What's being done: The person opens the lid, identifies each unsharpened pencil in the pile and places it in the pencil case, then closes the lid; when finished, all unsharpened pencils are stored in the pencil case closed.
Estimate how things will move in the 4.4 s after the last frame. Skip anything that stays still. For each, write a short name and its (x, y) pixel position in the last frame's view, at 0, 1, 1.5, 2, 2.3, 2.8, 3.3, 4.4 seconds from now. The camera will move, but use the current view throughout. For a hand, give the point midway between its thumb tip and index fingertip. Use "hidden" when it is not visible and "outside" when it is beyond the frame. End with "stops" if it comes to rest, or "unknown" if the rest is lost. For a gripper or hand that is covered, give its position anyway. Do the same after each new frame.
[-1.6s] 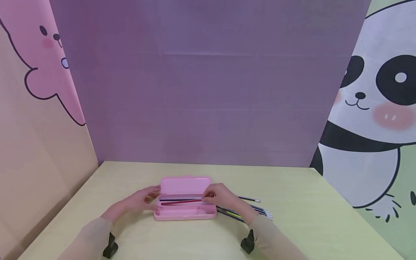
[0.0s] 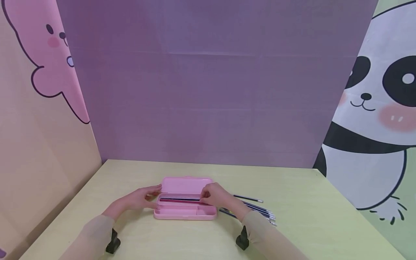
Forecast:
right hand: (209, 198) (218, 189) (227, 189) (238, 191) (244, 193) (251, 197) (258, 202) (264, 205)

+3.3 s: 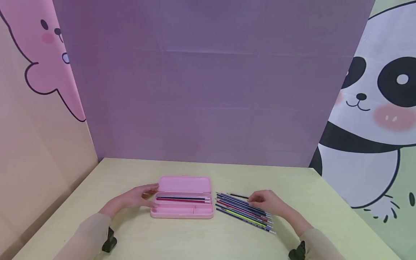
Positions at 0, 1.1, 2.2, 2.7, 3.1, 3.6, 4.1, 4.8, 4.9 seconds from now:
dark blue pencil: (241, 201) (242, 200) (241, 196) (238, 192) (232, 190) (223, 188) (214, 188) (199, 190) (197, 190)
right hand: (255, 200) (260, 203) (259, 200) (256, 194) (251, 190) (243, 188) (233, 187) (220, 189) (219, 190)

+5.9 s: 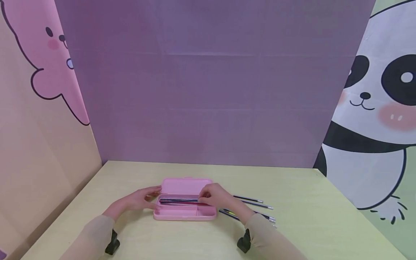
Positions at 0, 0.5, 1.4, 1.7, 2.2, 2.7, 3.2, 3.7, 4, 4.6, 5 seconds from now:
right hand: (207, 198) (206, 200) (207, 200) (207, 199) (208, 192) (216, 190) (227, 190) (238, 193) (245, 194) (253, 201) (257, 206)

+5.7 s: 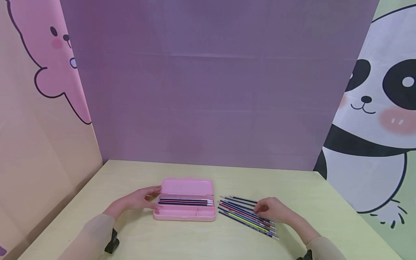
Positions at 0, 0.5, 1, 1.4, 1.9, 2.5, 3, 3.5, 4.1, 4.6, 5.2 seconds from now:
dark blue pencil: (247, 209) (247, 209) (248, 209) (246, 204) (243, 199) (233, 197) (225, 195) (215, 193) (200, 198) (188, 201) (184, 203)
right hand: (262, 211) (263, 211) (265, 210) (264, 204) (261, 199) (252, 196) (244, 194) (234, 193) (220, 195) (211, 198) (205, 199)

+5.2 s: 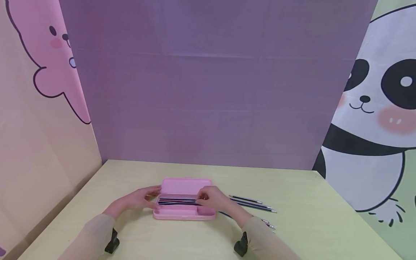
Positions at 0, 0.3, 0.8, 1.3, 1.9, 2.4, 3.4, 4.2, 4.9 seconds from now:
right hand: (205, 199) (204, 199) (205, 200) (206, 200) (209, 195) (215, 194) (237, 194) (247, 202) (253, 210)

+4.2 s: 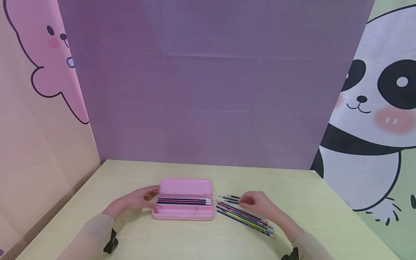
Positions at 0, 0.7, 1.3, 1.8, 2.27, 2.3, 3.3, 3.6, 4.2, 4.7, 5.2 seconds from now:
red pencil: (244, 213) (244, 213) (244, 213) (244, 213) (244, 212) (244, 212) (240, 202) (238, 199) (230, 198) (219, 195) (208, 195)
right hand: (245, 202) (251, 209) (258, 213) (258, 214) (258, 213) (258, 213) (257, 200) (254, 198) (247, 198) (238, 195) (227, 195)

